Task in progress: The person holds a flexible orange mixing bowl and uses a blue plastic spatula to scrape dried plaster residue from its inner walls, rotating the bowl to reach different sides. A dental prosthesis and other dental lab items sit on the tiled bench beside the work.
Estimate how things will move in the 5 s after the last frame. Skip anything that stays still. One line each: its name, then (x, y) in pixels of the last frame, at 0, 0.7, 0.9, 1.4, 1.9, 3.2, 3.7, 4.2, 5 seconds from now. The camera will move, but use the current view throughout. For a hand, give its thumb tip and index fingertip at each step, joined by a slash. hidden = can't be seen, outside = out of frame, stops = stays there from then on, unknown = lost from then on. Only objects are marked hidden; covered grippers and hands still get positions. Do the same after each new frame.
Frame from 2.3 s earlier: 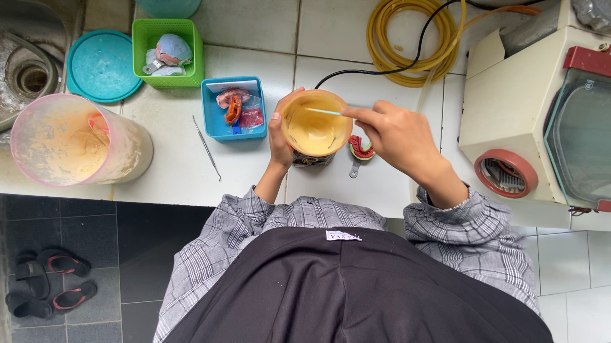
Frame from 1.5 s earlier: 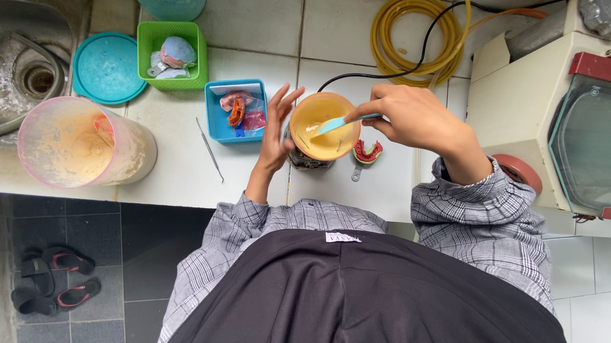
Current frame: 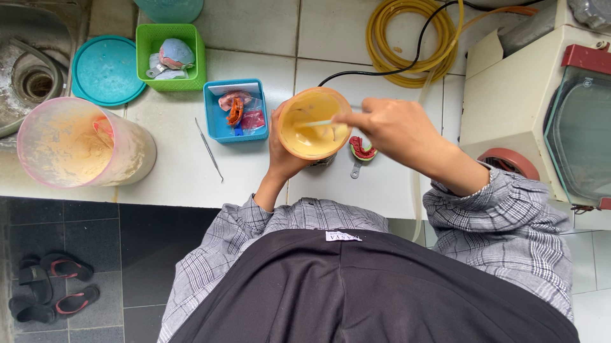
blue plastic spatula: (331, 122) (350, 108) (349, 110) (340, 105) (337, 106) (349, 108) (353, 112) (351, 104) (325, 104)
left hand: (330, 146)/(296, 102) (327, 162)/(295, 103) (327, 161)/(298, 106) (328, 159)/(302, 107) (325, 157)/(303, 110) (329, 155)/(301, 110) (330, 155)/(299, 110) (329, 154)/(300, 111) (317, 160)/(301, 105)
right hand: (367, 125)/(337, 117) (373, 111)/(371, 100) (372, 114)/(370, 103) (364, 111)/(355, 103) (356, 103)/(350, 97) (361, 105)/(365, 102) (365, 107)/(362, 103) (361, 103)/(362, 100) (349, 96)/(337, 92)

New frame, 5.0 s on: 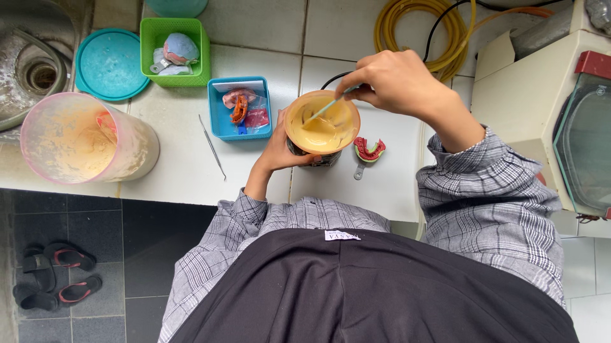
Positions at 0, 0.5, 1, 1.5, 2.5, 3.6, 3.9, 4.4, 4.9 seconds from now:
blue plastic spatula: (330, 104) (333, 89) (337, 98) (329, 84) (333, 106) (344, 130) (350, 128) (348, 121) (348, 121)
left hand: (320, 160)/(305, 103) (317, 162)/(282, 94) (324, 153)/(294, 90) (326, 153)/(297, 90) (328, 154)/(311, 95) (333, 150)/(298, 110) (332, 147)/(299, 107) (333, 149)/(295, 109) (332, 147)/(292, 108)
right hand: (355, 96)/(343, 92) (349, 88)/(343, 79) (352, 95)/(344, 89) (351, 81)/(338, 75) (348, 110)/(336, 101) (361, 136)/(353, 127) (354, 129)/(347, 114) (383, 143)/(394, 128) (354, 156)/(367, 141)

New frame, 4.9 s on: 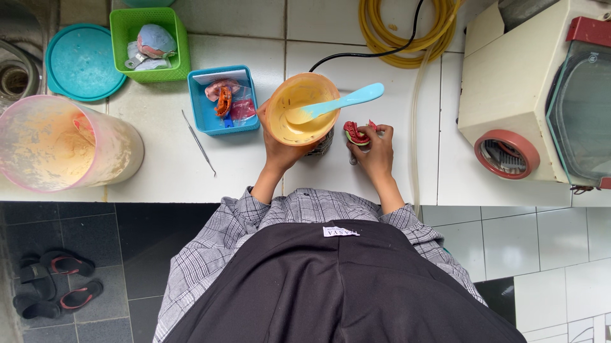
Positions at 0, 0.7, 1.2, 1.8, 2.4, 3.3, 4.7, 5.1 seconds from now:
orange mixing bowl: (303, 110) (244, 155) (253, 159) (260, 157) (262, 151) (259, 158) (274, 158) (280, 167)
blue plastic spatula: (336, 104) (336, 104) (336, 104) (286, 170) (293, 156) (300, 146) (303, 170) (309, 145)
red and green dental impression tray: (358, 135) (309, 113) (311, 108) stops
left hand: (324, 135)/(279, 97) (276, 166)/(224, 143) (278, 170)/(235, 146) (278, 167)/(226, 151) (283, 164)/(231, 146) (271, 162)/(227, 158) (289, 184)/(254, 138) (288, 188)/(258, 140)
right hand: (347, 143)/(359, 127) (301, 131)/(311, 107) (322, 147)/(323, 126) (302, 175)/(291, 166) (314, 156)/(303, 150) (318, 150)/(308, 142) (316, 177)/(309, 170) (320, 145)/(317, 139)

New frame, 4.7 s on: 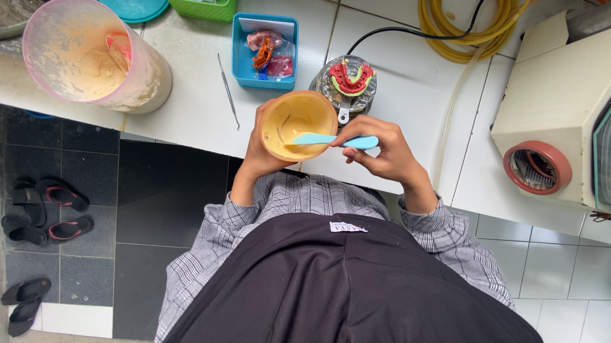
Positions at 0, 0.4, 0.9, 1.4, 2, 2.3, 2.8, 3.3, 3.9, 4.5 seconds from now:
orange mixing bowl: (298, 127) (304, 136) (297, 124) (306, 141) (313, 126) (325, 120) (319, 112) (333, 120) (310, 113) (287, 93)
blue plastic spatula: (331, 140) (342, 116) (333, 141) (355, 114) (346, 147) (364, 138) (359, 140) (400, 112) (368, 90) (309, 65)
left hand: (306, 156)/(283, 101) (306, 159)/(289, 102) (310, 143)/(269, 91) (309, 163)/(294, 102) (320, 139)/(285, 97) (339, 146)/(302, 87) (341, 141)/(299, 84) (340, 164)/(336, 86) (325, 155)/(315, 90) (314, 126)/(277, 78)
right hand: (342, 151)/(336, 143) (353, 119)/(352, 112) (344, 149)/(343, 138) (366, 120)/(365, 111) (360, 164)/(366, 147) (372, 155)/(376, 137) (358, 145)/(362, 135) (425, 106)/(413, 108) (429, 107)/(395, 64) (338, 103)/(355, 55)

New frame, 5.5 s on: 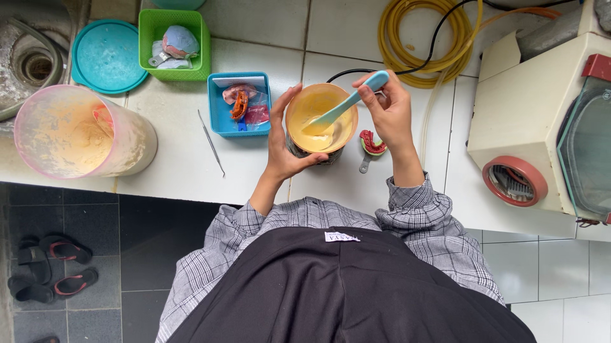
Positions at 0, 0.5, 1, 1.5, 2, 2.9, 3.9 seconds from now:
blue plastic spatula: (346, 104) (361, 124) (356, 116) (342, 83) (337, 116) (345, 101) (315, 75)
left hand: (330, 158)/(290, 90) (340, 156)/(304, 86) (338, 157)/(301, 84) (337, 159)/(294, 82) (335, 155)/(302, 85) (332, 160)/(304, 80) (315, 152)/(310, 83)
right hand: (362, 87)/(359, 85) (369, 123)/(369, 121) (366, 116)/(366, 109) (351, 67)/(357, 64) (344, 120)/(346, 113) (342, 95)/(346, 84) (307, 69)/(317, 53)

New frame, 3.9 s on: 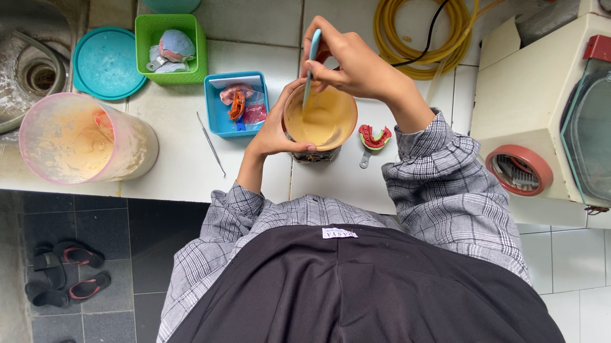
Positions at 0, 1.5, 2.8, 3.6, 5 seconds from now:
blue plastic spatula: (310, 71) (320, 68) (335, 61) (362, 87) (399, 145)
left hand: (315, 148)/(307, 80) (335, 140)/(283, 88) (321, 144)/(308, 82) (332, 144)/(307, 88) (339, 145)/(302, 97)
right hand: (302, 66)/(310, 49) (321, 56)/(330, 44) (338, 50)/(351, 40) (369, 72)/(381, 64) (409, 156)/(411, 142)

